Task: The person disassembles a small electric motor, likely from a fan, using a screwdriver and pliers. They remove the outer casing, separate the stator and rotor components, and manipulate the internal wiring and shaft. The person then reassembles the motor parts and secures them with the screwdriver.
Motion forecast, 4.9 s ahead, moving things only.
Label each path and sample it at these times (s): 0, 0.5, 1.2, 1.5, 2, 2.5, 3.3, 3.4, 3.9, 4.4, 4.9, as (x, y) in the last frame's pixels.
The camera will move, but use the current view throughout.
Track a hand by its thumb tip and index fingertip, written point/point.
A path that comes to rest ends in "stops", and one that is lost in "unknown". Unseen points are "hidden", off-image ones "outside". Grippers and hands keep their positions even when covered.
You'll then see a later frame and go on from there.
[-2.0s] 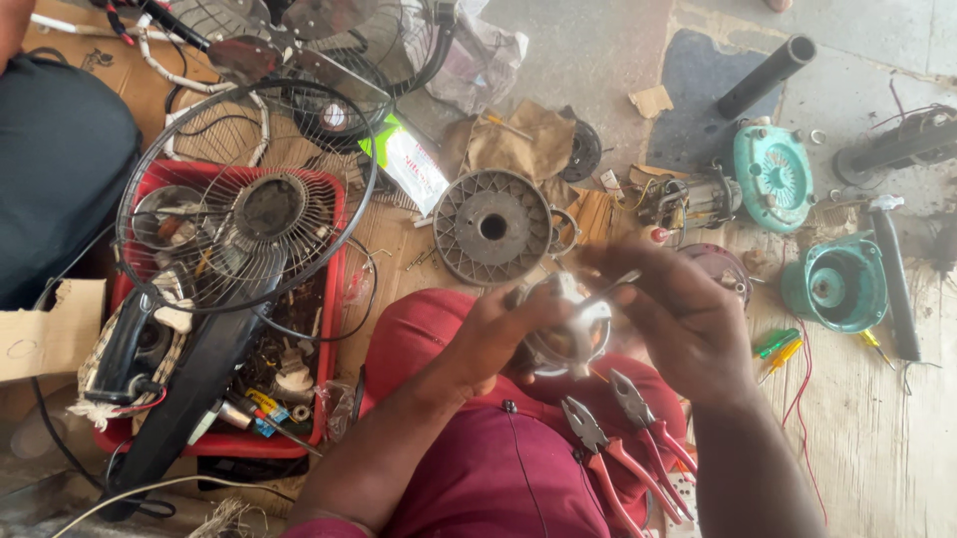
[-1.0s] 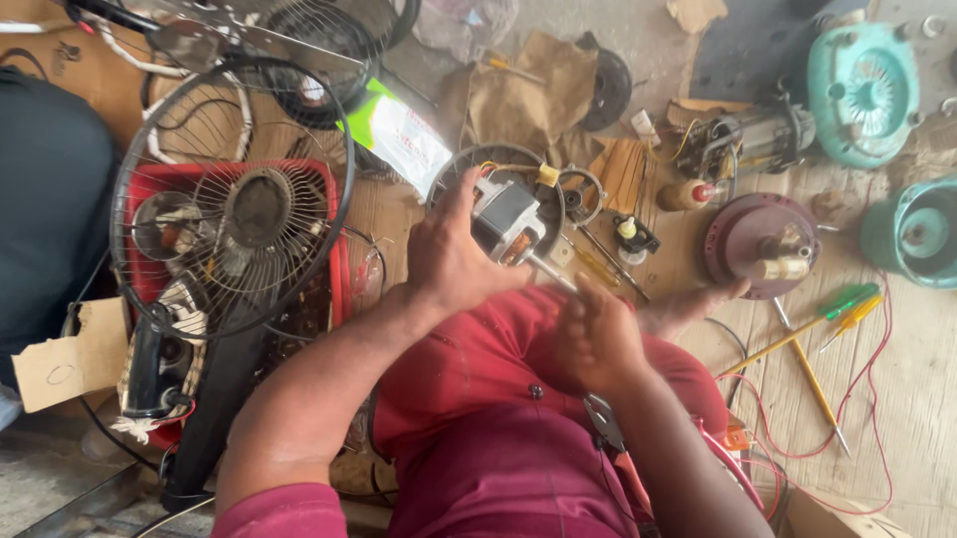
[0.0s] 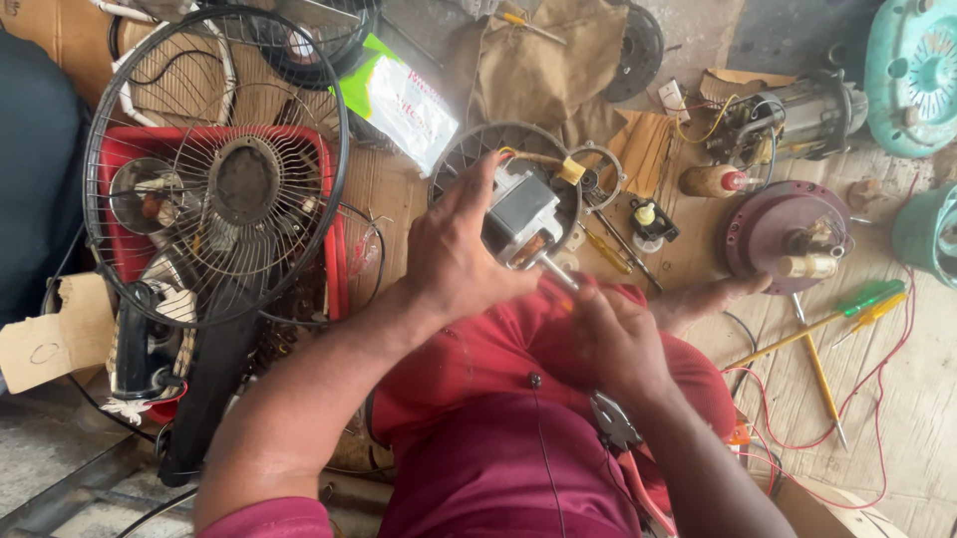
small silver electric motor: (522, 215) (521, 209) (523, 199) (529, 203) (519, 205) (519, 205) (516, 202) (517, 204) (515, 205) (514, 211) (554, 255)
left hand: (534, 261)/(494, 144) (527, 255)/(497, 136) (545, 239)/(489, 131) (544, 229)/(498, 138) (544, 240)/(497, 141) (541, 239)/(496, 140) (534, 230)/(492, 139) (534, 229)/(492, 139) (533, 231)/(490, 140) (543, 229)/(492, 138) (559, 328)/(506, 211)
right hand: (591, 287)/(580, 317) (591, 286)/(580, 316) (598, 285)/(601, 274) (601, 279)/(601, 286) (600, 282)/(595, 315) (601, 279)/(594, 309) (589, 287)/(596, 282) (596, 281)/(602, 283) (593, 282)/(603, 283) (567, 314)/(568, 291) (593, 226)/(556, 201)

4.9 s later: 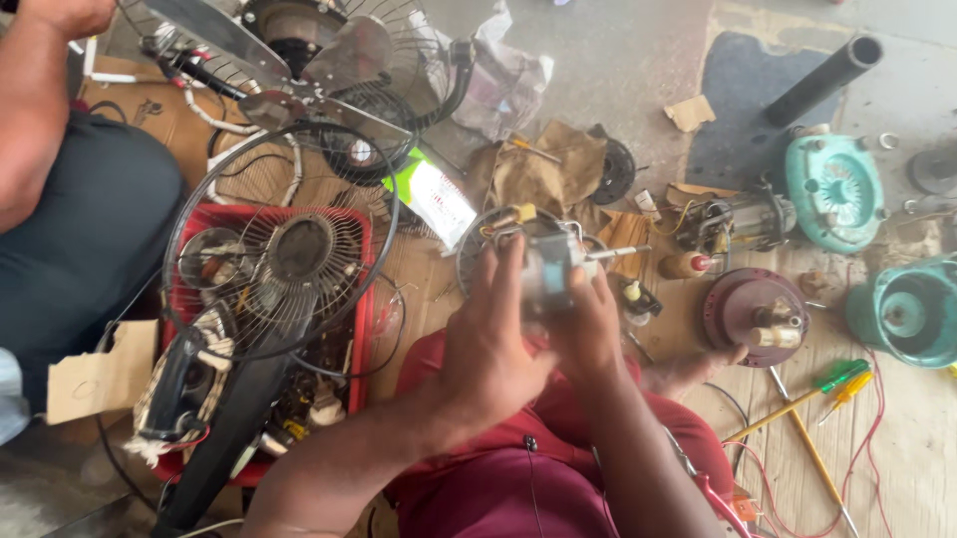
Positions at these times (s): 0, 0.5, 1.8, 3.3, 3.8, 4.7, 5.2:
small silver electric motor: (547, 271) (522, 268) (518, 256) stops
left hand: (554, 339)/(514, 239) (496, 299)/(459, 246) (439, 279)/(440, 279) (499, 340)/(512, 337) (492, 306)/(502, 294) (458, 297)/(456, 290) (461, 294)/(456, 285)
right hand: (577, 271)/(549, 257) (573, 251)/(515, 243) (631, 291)/(598, 311) (517, 360)/(505, 325) (558, 277)/(550, 264) (529, 246)/(529, 231) (528, 247)/(524, 234)

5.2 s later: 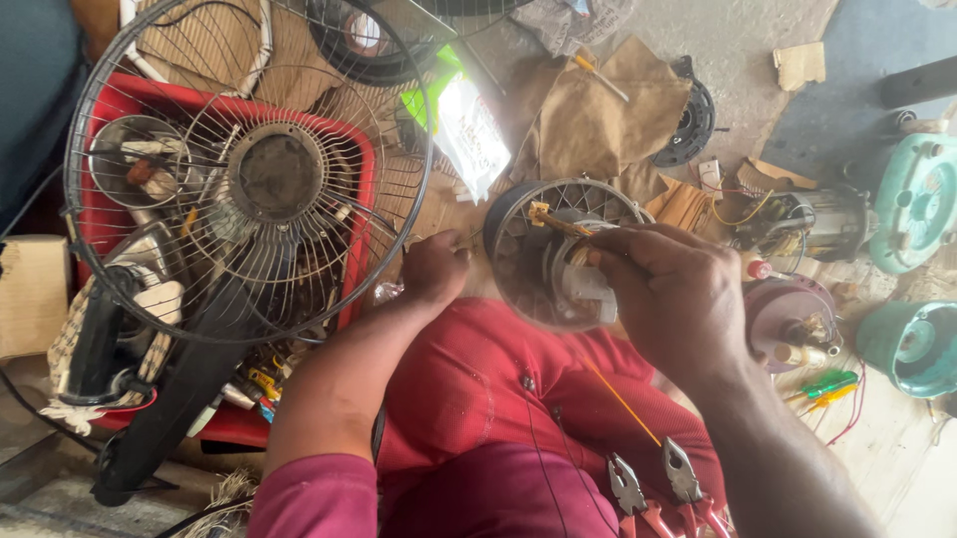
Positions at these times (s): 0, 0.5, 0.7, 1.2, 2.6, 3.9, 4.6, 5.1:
left hand: (464, 249)/(459, 234) (458, 240)/(460, 237) (457, 248)/(461, 249) (454, 324)/(462, 320) (534, 226)/(535, 197) (522, 243)/(526, 220) (528, 245)/(529, 223) (534, 240)/(536, 227)
right hand: (603, 255)/(600, 235) (613, 258)/(615, 240) (604, 247)/(606, 229) (596, 263)/(606, 229) (625, 309)/(628, 299) (612, 301)/(621, 284) (617, 327)/(617, 307) (608, 311)/(619, 281)

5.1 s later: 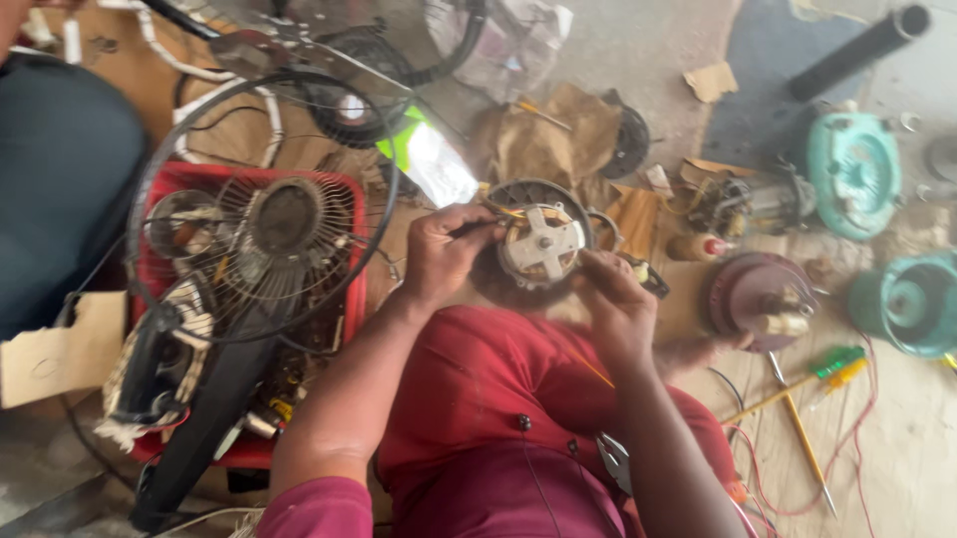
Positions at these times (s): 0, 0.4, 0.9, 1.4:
right hand: (579, 283)/(583, 255) (603, 311)/(607, 274) (772, 419)/(779, 423) (753, 411)/(750, 405)

